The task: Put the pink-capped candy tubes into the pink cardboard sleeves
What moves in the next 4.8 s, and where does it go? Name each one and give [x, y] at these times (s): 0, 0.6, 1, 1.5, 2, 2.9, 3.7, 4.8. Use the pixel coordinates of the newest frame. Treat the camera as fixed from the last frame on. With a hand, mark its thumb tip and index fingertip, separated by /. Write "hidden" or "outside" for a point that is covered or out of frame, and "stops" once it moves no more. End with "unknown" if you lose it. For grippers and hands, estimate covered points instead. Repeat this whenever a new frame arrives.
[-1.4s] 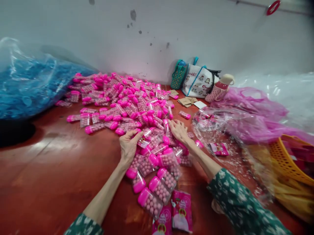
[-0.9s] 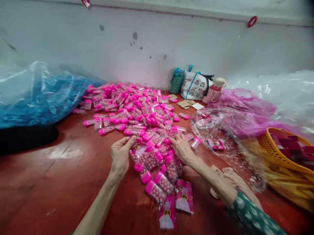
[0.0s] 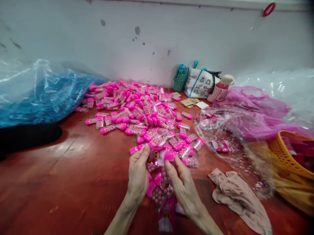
pink printed sleeve: [155, 157] [173, 154] [172, 157] [167, 157] [174, 159] [176, 162] [181, 159] [173, 152]
pink-capped candy tube: [170, 164] [189, 161] [189, 164] [185, 169] [189, 175] [185, 182] [185, 179] [176, 178]
left hand: [153, 146]/[153, 150] [169, 145]/[169, 147] [167, 147]/[169, 148] [171, 154]/[171, 152] [180, 156]/[180, 154] [183, 167]/[183, 161] [185, 162]/[174, 148] [184, 158]/[181, 160]
right hand: [167, 163]/[164, 164] [180, 157]/[179, 160] [180, 159]/[181, 166] [177, 165]/[177, 167] [185, 170]/[181, 172] [182, 178]/[181, 186] [182, 171]/[183, 183] [180, 179]/[176, 177]

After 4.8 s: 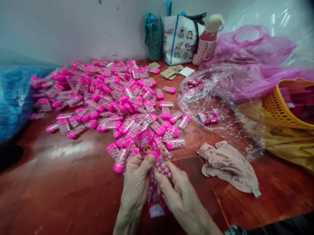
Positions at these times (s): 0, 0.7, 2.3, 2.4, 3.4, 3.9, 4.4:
pink printed sleeve: [147, 146] [143, 145] [153, 148] [151, 147] hidden hidden hidden
beige cloth: [229, 166] [229, 166] [229, 166] [229, 166] [229, 166] [223, 161] [236, 165]
left hand: [157, 153]/[156, 154] [150, 153]/[151, 153] unknown
right hand: [157, 175]/[157, 170] [155, 172]/[156, 165] [153, 167]/[150, 164] [149, 173]/[151, 179] [197, 156]/[195, 156] [214, 165]/[216, 154] [226, 153]/[219, 155]

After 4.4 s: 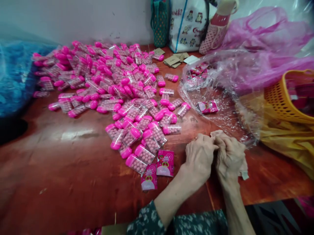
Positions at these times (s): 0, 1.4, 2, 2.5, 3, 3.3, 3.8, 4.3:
pink printed sleeve: [149, 177] [160, 186] [153, 179] [151, 170] [150, 176] [150, 174] [149, 169] [148, 169]
left hand: [213, 147]/[213, 147] [160, 184]/[158, 185] [155, 171]/[153, 174] [147, 170]/[141, 159] [146, 175]/[144, 181] [140, 167]/[143, 173] [145, 165]/[141, 169] [142, 170]/[144, 175]
right hand: [219, 139]/[212, 142] [156, 190]/[160, 196] [153, 183]/[157, 195] [156, 170]/[155, 180] [154, 173]/[157, 182] [154, 171]/[155, 170] [158, 163]/[156, 175] [157, 162]/[156, 174]

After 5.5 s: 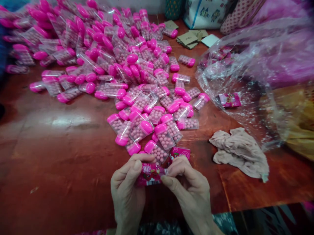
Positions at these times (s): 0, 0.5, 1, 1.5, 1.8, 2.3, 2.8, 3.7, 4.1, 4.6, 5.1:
pink printed sleeve: [151, 174] [129, 169] [125, 166] [136, 171] [141, 171] [145, 168] [132, 170] [124, 164] [127, 167] [129, 167] [132, 167]
pink-capped candy tube: [156, 151] [156, 151] [158, 158] [154, 154] [154, 154] [154, 154] [154, 154] [159, 160] [159, 167] [160, 167] [157, 171]
left hand: [140, 162]/[150, 162] [113, 157]/[124, 159] [109, 165]/[117, 164] [125, 177]/[131, 179] [131, 188]/[143, 167] [145, 171]/[148, 171] [124, 171]/[131, 166] [112, 166]/[116, 158] [118, 168]/[124, 161] [120, 166]/[126, 159] [124, 165]/[130, 155]
right hand: [164, 176]/[168, 185] [162, 156]/[160, 152] [160, 162]/[158, 153] [147, 172]/[154, 173] [150, 167]/[151, 176] [158, 161]/[156, 174] [147, 175]/[147, 176] [156, 162]/[158, 154] [150, 173]/[153, 161] [151, 175]/[152, 163] [149, 181]/[148, 169]

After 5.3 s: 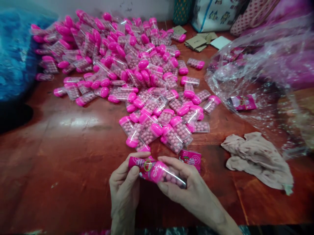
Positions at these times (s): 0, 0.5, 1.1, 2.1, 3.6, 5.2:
pink printed sleeve: [146, 168] [147, 160] [167, 157] [166, 153] [166, 156] hidden
pink-capped candy tube: [168, 176] [171, 174] [187, 173] [179, 176] [172, 174] hidden
left hand: [139, 165]/[142, 155] [153, 170]/[151, 158] [174, 169]/[174, 157] [181, 165]/[180, 158] [164, 157]/[171, 156] [148, 201]/[145, 188]
right hand: [160, 184]/[155, 165] [163, 178]/[161, 158] [183, 182]/[181, 187] [173, 189]/[171, 164] [167, 183]/[166, 181] [235, 166]/[238, 154]

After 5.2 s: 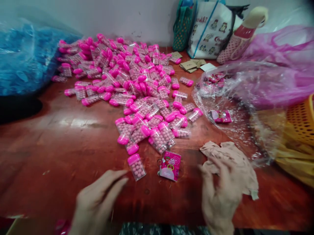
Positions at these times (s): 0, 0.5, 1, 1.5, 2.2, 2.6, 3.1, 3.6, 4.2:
pink printed sleeve: [170, 166] [170, 166] [172, 172] [163, 171] [158, 177] [113, 186] [113, 167] [124, 164] [130, 161]
left hand: [127, 190]/[126, 178] [165, 168]/[167, 164] [169, 166]/[173, 168] [163, 169]/[157, 157] [159, 180]/[160, 181] [113, 177]/[114, 181] [109, 159]/[107, 159] [120, 156]/[118, 156] [132, 154]/[123, 145]
right hand: [201, 163]/[208, 156] [179, 161]/[181, 173] [169, 178]/[167, 172] [167, 173]/[164, 186] [160, 178]/[158, 185] [135, 177]/[141, 181] [139, 175]/[141, 174] [137, 180]/[137, 180] [143, 178]/[139, 176]

